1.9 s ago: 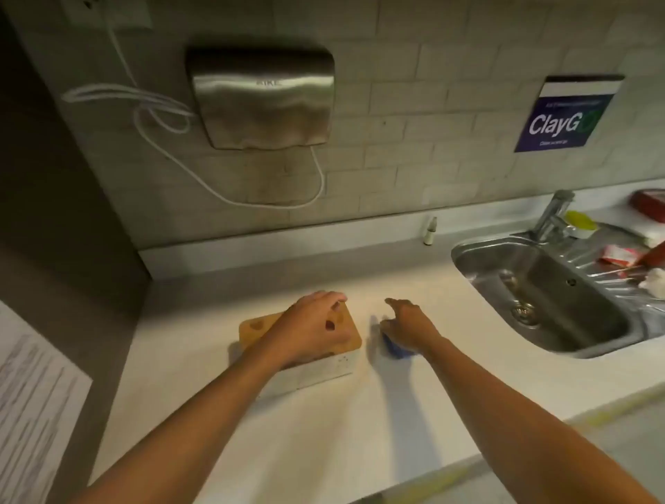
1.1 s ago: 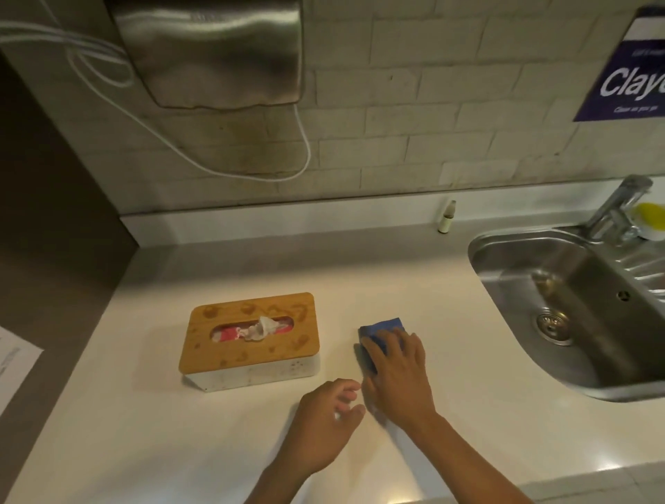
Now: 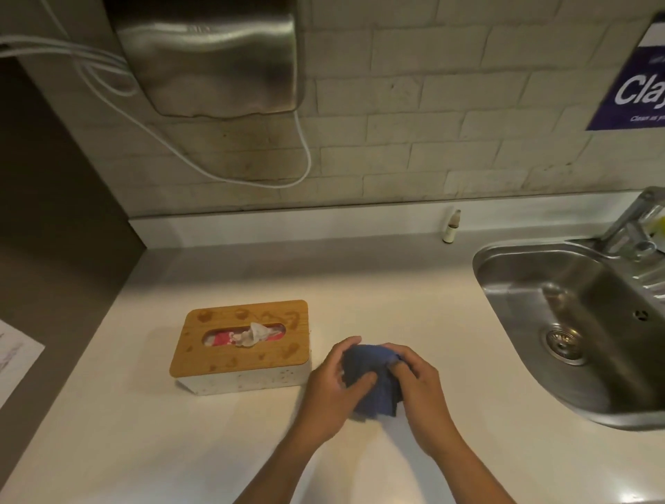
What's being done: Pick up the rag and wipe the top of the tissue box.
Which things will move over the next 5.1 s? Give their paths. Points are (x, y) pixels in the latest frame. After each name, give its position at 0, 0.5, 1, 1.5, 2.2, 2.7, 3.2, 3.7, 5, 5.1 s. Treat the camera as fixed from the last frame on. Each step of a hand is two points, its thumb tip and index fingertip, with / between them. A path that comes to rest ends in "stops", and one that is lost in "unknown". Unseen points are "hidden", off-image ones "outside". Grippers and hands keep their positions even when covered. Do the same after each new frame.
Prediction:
blue rag: (373, 379) (346, 398) (340, 374) (283, 360) (291, 361) (281, 357) (272, 369) (277, 377) (253, 364) (251, 364)
left hand: (374, 374)/(360, 338) (346, 366)/(332, 358) (226, 385)/(215, 343) (210, 389)/(213, 333) (222, 365)/(227, 330) (209, 399)/(211, 359) (213, 396)/(215, 357) (222, 374)/(221, 337) (184, 377)/(164, 306) (185, 385)/(174, 299)
right hand: (391, 361)/(376, 351) (344, 389)/(331, 367) (349, 368)/(345, 351) (297, 375)/(285, 346) (305, 397)/(293, 356) (282, 395)/(273, 351) (271, 413)/(261, 364) (279, 430)/(266, 380) (254, 400)/(242, 360) (255, 397)/(241, 359)

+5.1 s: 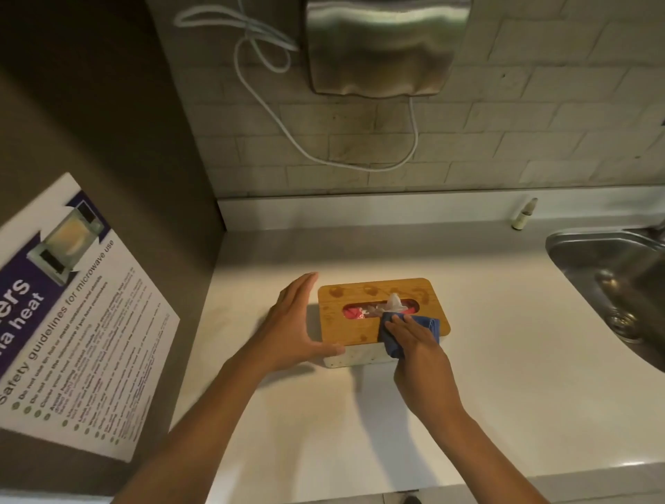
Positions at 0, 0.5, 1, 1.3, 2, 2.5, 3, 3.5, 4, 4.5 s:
blue rag: (410, 331) (402, 333) (391, 338) (403, 328) (402, 338) (399, 325) (388, 323) (370, 326) (358, 338) (360, 342)
left hand: (346, 351)/(316, 273) (347, 353)/(331, 283) (348, 352)/(329, 282) (348, 351)/(329, 283) (349, 351)/(328, 282) (346, 349)/(328, 280) (351, 351)/(330, 280) (350, 351)/(326, 281) (347, 352)/(323, 281) (346, 350)/(318, 280)
right hand: (409, 363)/(390, 329) (392, 365)/(377, 330) (388, 377)/(372, 337) (397, 364)/(381, 331) (399, 372)/(382, 335) (396, 358)/(378, 325) (381, 353)/(365, 317) (367, 369)/(351, 328) (356, 381)/(340, 341) (355, 384)/(341, 343)

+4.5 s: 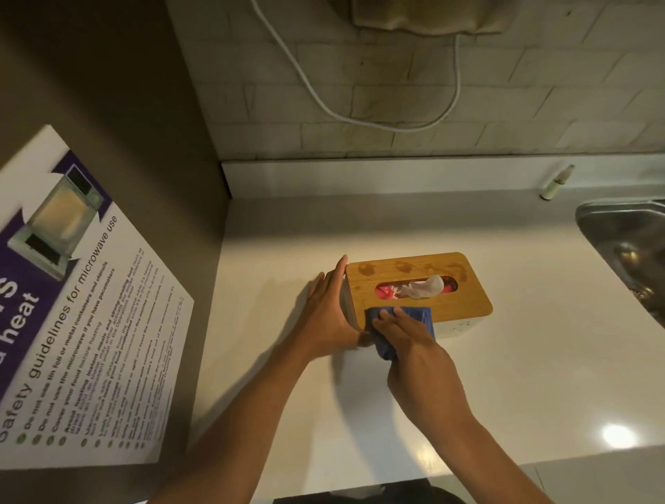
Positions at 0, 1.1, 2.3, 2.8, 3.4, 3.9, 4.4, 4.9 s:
blue rag: (399, 326) (383, 304) (366, 280) (389, 280) (370, 276) (376, 284) (386, 277) (399, 266)
left hand: (383, 335)/(346, 257) (376, 332)/(347, 265) (361, 304)/(363, 287) (382, 341)/(358, 271) (360, 328)/(344, 272) (364, 330)/(345, 267) (379, 347)/(366, 276) (383, 341)/(358, 267)
right hand: (394, 371)/(377, 328) (373, 344)/(359, 304) (346, 301)/(346, 269) (377, 302)/(375, 270) (348, 295)/(346, 276) (352, 314)/(353, 293) (367, 299)/(363, 279) (387, 275)/(382, 257)

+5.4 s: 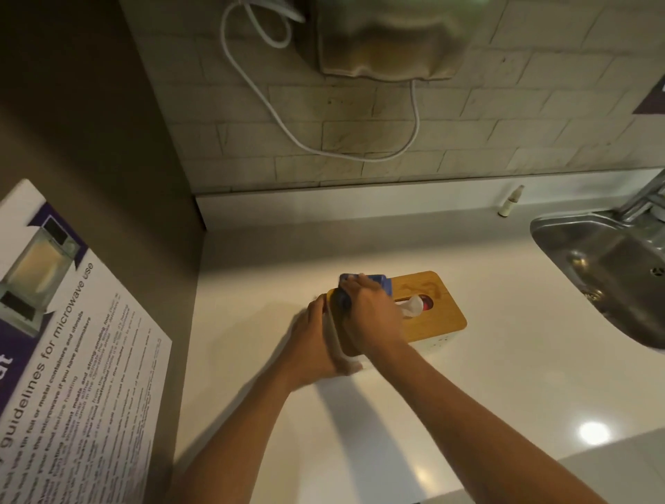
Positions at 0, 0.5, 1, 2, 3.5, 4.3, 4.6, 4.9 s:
blue rag: (364, 288) (436, 332) (465, 329) (448, 298) (437, 287) (419, 287) (417, 283) (396, 297)
left hand: (366, 360)/(340, 302) (378, 347)/(343, 278) (403, 348)/(362, 280) (399, 354)/(365, 280) (402, 352)/(365, 281) (404, 352)/(362, 277) (372, 359)/(336, 282) (374, 352)/(332, 281)
right hand: (348, 294)/(341, 286) (438, 349)/(432, 309) (465, 364)/(453, 324) (450, 314)/(441, 292) (430, 305)/(421, 282) (401, 305)/(396, 288) (390, 298)/(394, 289) (385, 323)/(375, 304)

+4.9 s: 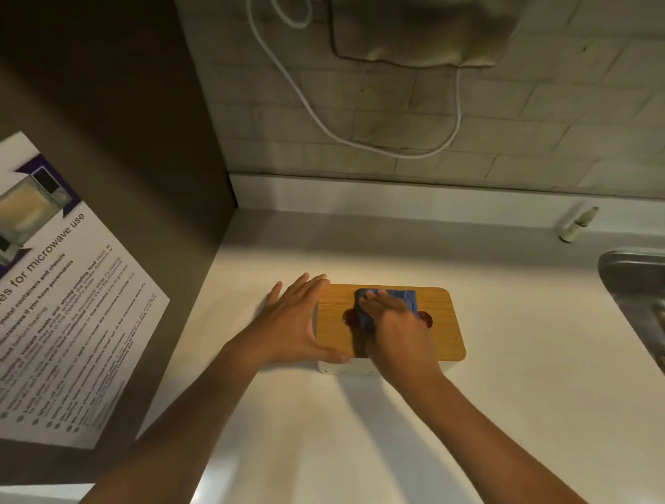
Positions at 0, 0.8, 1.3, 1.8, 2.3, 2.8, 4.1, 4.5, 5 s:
blue rag: (387, 304) (353, 304) (354, 300) (348, 296) (340, 311) (342, 333) (361, 360) (365, 363) (398, 361)
left hand: (348, 357)/(328, 275) (345, 357)/(328, 280) (346, 358)/(327, 281) (345, 358)/(327, 280) (333, 367)/(327, 280) (335, 362)/(328, 283) (335, 361)/(326, 282) (334, 366)/(328, 283) (339, 368)/(329, 283)
right hand: (368, 330)/(363, 307) (340, 325)/(330, 307) (344, 316)/(334, 300) (335, 306)/(322, 294) (329, 327)/(317, 315) (333, 356)/(317, 337) (348, 398)/(337, 354) (348, 401)/(340, 357) (380, 399)/(371, 358)

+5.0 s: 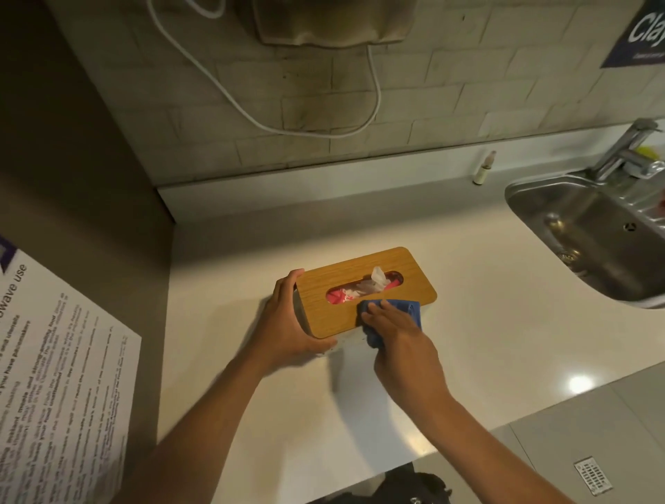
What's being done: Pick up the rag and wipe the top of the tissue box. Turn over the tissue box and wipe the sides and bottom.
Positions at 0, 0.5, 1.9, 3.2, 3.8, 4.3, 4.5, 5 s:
blue rag: (391, 317) (392, 305) (433, 285) (388, 256) (451, 313) (464, 356) (466, 334) (470, 272)
white tissue box with wooden lid: (365, 294) (365, 295) (369, 295) (368, 295) (367, 295) (366, 300) (368, 309) (374, 317)
left hand: (341, 342)/(307, 270) (341, 342)/(305, 271) (364, 332)/(332, 263) (364, 331)/(332, 265) (339, 345)/(309, 257) (338, 327)/(307, 255) (334, 321)/(311, 264) (337, 311)/(324, 282)
right hand: (385, 355)/(367, 323) (385, 331)/(365, 311) (434, 310)/(412, 295) (363, 271)/(366, 268) (461, 303)/(448, 303) (463, 351)/(480, 326) unknown

